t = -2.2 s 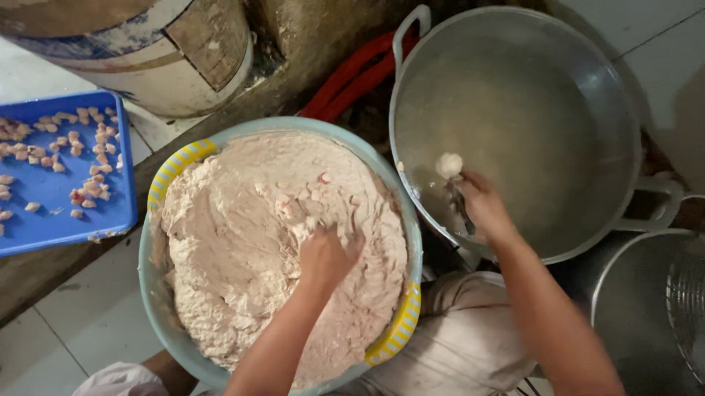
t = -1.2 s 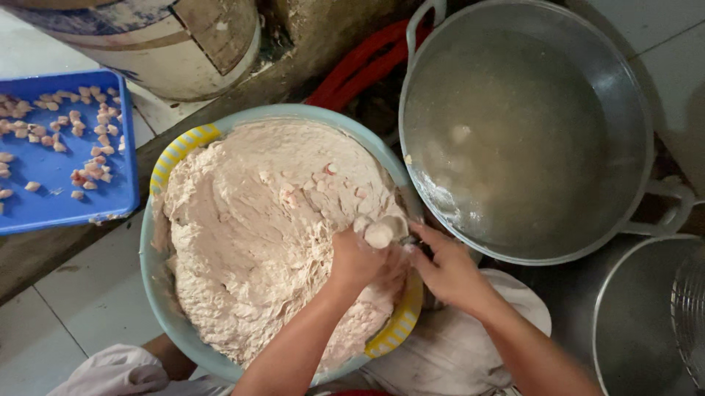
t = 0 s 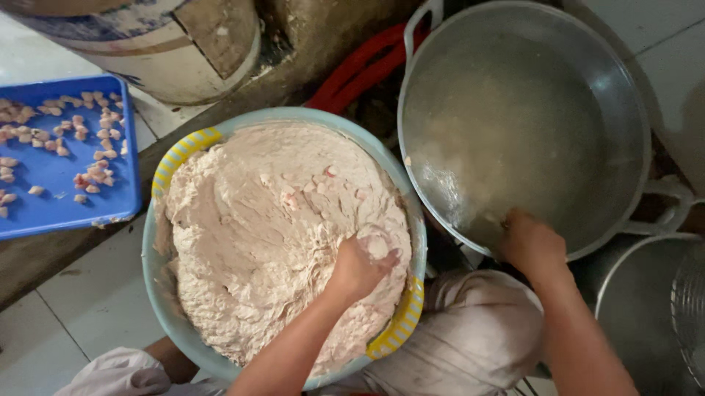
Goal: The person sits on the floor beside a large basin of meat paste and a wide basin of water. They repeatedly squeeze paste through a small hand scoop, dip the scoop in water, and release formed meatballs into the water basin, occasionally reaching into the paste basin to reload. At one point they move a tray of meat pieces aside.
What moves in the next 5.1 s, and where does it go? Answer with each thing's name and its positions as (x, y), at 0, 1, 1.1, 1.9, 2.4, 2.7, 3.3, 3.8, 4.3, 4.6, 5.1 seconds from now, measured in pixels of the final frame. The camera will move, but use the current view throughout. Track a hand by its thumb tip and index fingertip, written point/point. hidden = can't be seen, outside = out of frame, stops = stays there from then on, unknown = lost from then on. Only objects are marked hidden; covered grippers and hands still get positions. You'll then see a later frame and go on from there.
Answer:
small metal meatball scoop: (498, 222) (409, 252) (440, 237) (465, 226) (397, 267) (436, 237) (484, 232) (441, 237) (395, 272) (436, 235) (477, 212)
pale meatball: (377, 247) (398, 243) (430, 223) hidden hidden hidden hidden hidden hidden hidden hidden
pale meatball: hidden hidden hidden (375, 244) (385, 258) (430, 229) hidden hidden hidden hidden hidden
pale meatball: hidden hidden hidden hidden hidden hidden hidden hidden (383, 266) (427, 221) hidden
left hand: (394, 255)/(389, 251) (393, 260)/(374, 240) (389, 258)/(378, 247) (393, 246)/(381, 236) (393, 273)/(368, 250) (337, 270)/(330, 278) (374, 281)/(361, 283) (386, 257)/(383, 249) (397, 275)/(384, 263) (378, 276)/(368, 264) (390, 261)/(375, 249)
right hand: (504, 224)/(509, 219) (417, 258)/(405, 242) (441, 238)/(431, 233) (460, 234)/(468, 220) (398, 273)/(390, 253) (432, 245)/(439, 238) (485, 241)/(488, 224) (441, 249)/(445, 231) (402, 280)/(392, 254) (437, 237)/(428, 223) (473, 223)/(482, 209)

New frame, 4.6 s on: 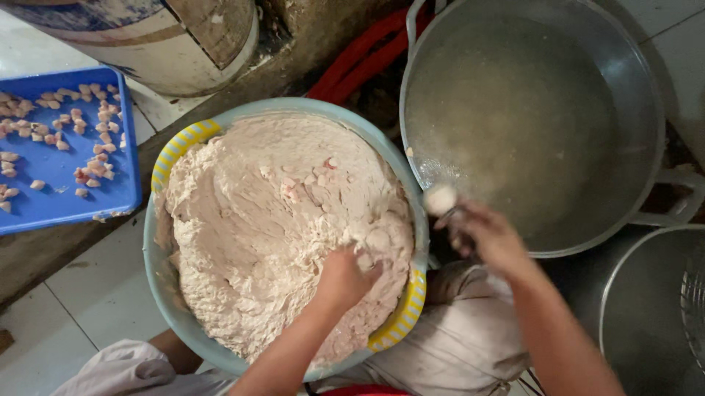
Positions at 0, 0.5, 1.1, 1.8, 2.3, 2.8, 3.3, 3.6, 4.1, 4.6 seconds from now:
small metal meatball scoop: (451, 215) (500, 186) (428, 248) (453, 183) (474, 160) (401, 237) (448, 163) (451, 140) (419, 216) (418, 201)
pale meatball: hidden hidden (396, 249) (448, 160) hidden hidden hidden hidden hidden hidden
pale meatball: hidden hidden hidden hidden hidden (385, 230) (441, 147) (441, 135) hidden hidden
pale meatball: hidden hidden hidden hidden hidden hidden hidden hidden (384, 222) (405, 195)
left hand: (384, 263)/(373, 251) (398, 246)/(380, 233) (418, 253)/(398, 240) (356, 214)/(333, 218) (379, 209)/(369, 211) (393, 234)/(384, 218) (386, 212)/(364, 195) (395, 208)/(370, 204) (399, 219)/(391, 210) (389, 236)/(379, 229)
right hand: (453, 216)/(440, 201) (495, 198)/(504, 182) (437, 265)/(430, 230) (455, 176)/(444, 161) (466, 170)/(473, 154) (410, 246)/(399, 224) (441, 154)/(438, 141) (451, 146)/(449, 127) (424, 230)/(420, 208) (422, 208)/(412, 186)

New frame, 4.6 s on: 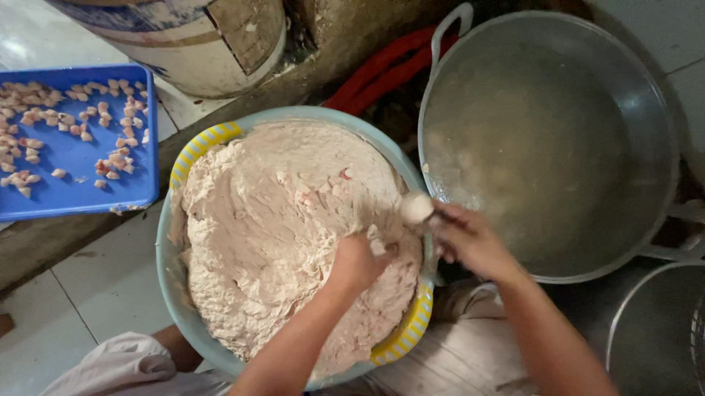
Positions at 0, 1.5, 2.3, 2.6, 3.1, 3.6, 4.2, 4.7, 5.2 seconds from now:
small metal meatball scoop: (427, 215) (412, 246) (494, 199) (430, 243) (436, 257) (528, 226) (435, 257) (413, 276) (512, 231)
pale meatball: hidden (399, 238) (482, 183) (496, 185) (496, 185) hidden hidden hidden hidden
pale meatball: hidden hidden hidden (390, 246) (426, 248) hidden hidden hidden hidden
left hand: (395, 247)/(385, 240) (408, 254)/(386, 234) (384, 221)/(384, 219) (411, 250)/(397, 234) (391, 271)/(378, 261) (338, 221)/(324, 219) (419, 270)/(401, 254) (365, 275)/(360, 267) (373, 299)/(364, 292)
right hand: (432, 222)/(423, 199) (421, 254)/(406, 227) (486, 210)/(496, 190) (437, 257)/(434, 236) (444, 268)/(435, 249) (522, 240)/(528, 222) (443, 280)/(441, 254) (426, 285)/(424, 259) (511, 241)/(520, 235)

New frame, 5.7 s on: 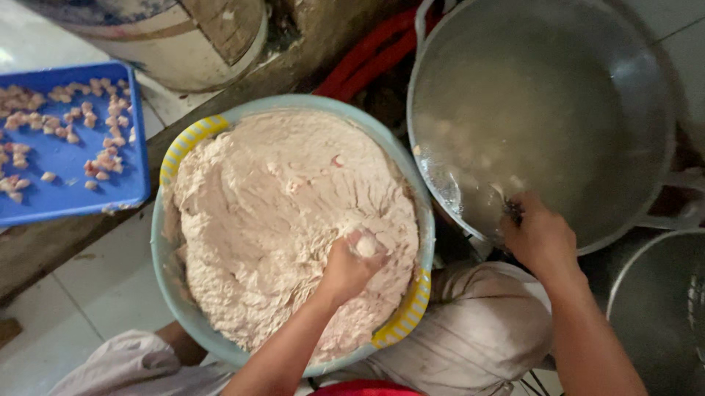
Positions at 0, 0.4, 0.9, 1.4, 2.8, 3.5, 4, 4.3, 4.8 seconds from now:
small metal meatball scoop: (508, 205) (477, 214) (408, 260) (485, 213) (434, 252) (525, 198) (429, 241) (410, 257) (512, 196)
pale meatball: (367, 246) (361, 239) (389, 257) (474, 204) hidden hidden hidden hidden hidden
pale meatball: hidden hidden hidden hidden hidden hidden (379, 245) (395, 250) (500, 185)
left hand: (385, 254)/(378, 246) (380, 244)/(366, 227) (407, 268)/(389, 250) (394, 273)/(379, 257) (401, 264)/(381, 247) (374, 245)/(359, 248) (399, 249)/(386, 237) (409, 259)/(393, 243) (396, 260)/(381, 260)
right hand: (503, 217)/(515, 201) (476, 226)/(482, 212) (417, 274)/(411, 239) (492, 227)/(487, 196) (443, 265)/(433, 237) (519, 214)/(525, 188) (433, 258)/(431, 241) (416, 270)/(410, 240) (511, 209)/(517, 183)

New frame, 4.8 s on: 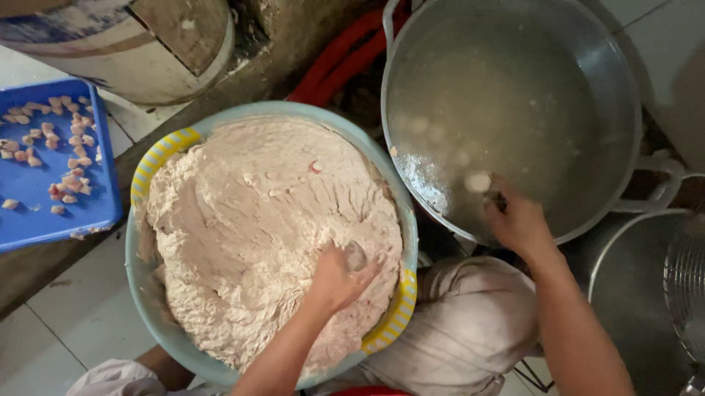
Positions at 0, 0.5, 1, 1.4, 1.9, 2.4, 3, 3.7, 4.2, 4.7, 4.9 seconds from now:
small metal meatball scoop: (489, 191) (419, 245) (396, 261) (426, 225) (503, 190) (404, 247) (434, 228) (476, 216) (412, 256) (401, 261) (394, 249)
pale meatball: hidden (377, 254) (383, 254) (417, 218) hidden hidden hidden hidden hidden hidden hidden
pale meatball: hidden hidden hidden hidden hidden (362, 255) (423, 218) hidden hidden hidden hidden
pale meatball: hidden hidden hidden hidden hidden hidden hidden (365, 254) (379, 261) (388, 254) (375, 249)
left hand: (379, 264)/(364, 265) (397, 255)/(386, 242) (385, 272)/(360, 254) (318, 210)/(294, 196) (358, 239)/(350, 236) (381, 256)/(373, 244) (368, 277)/(349, 265) (384, 259)/(374, 251) (394, 264)/(381, 251) (389, 274)/(369, 253) (370, 278)/(364, 264)
right hand: (488, 204)/(493, 178) (431, 261)/(425, 237) (409, 269)/(395, 247) (428, 236)/(432, 216) (498, 201)/(507, 190) (412, 261)/(403, 245) (443, 238)/(438, 210) (475, 233)/(481, 209) (423, 273)/(416, 239) (411, 267)/(395, 243) (404, 258)/(398, 230)

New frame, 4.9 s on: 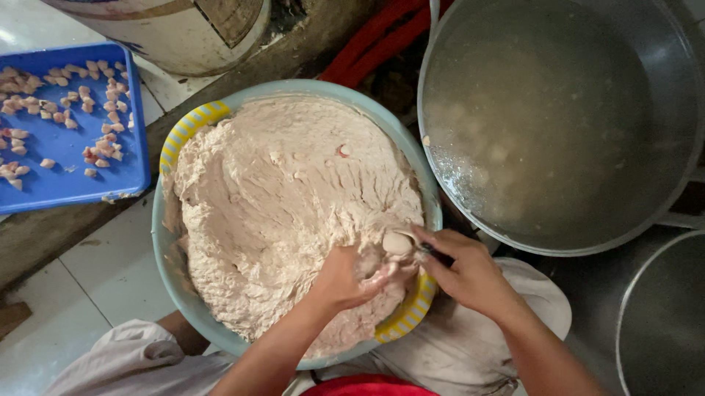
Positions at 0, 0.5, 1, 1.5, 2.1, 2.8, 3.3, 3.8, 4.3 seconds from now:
small metal meatball scoop: (416, 244) (527, 197) (481, 219) (429, 260) (515, 208) (427, 261) (532, 202) (427, 261) (489, 210)
pale meatball: hidden hidden (401, 242) (415, 253) hidden hidden hidden hidden hidden
pale meatball: hidden hidden hidden hidden hidden hidden hidden (402, 259) (482, 206)
left hand: (389, 271)/(383, 257) (412, 248)/(395, 248) (420, 243)/(407, 231) (420, 266)/(402, 244) (420, 246)/(410, 237) (414, 263)/(398, 254) (413, 275)/(393, 273) (415, 261)/(409, 253) (386, 295)/(371, 259)
right hand: (427, 255)/(422, 225) (525, 210)/(532, 204) (486, 235)/(482, 218) (438, 271)/(426, 243) (519, 221)/(520, 194) (439, 272)/(424, 248) (533, 207)/(538, 186) (435, 279)/(431, 245) (485, 214)/(493, 199)

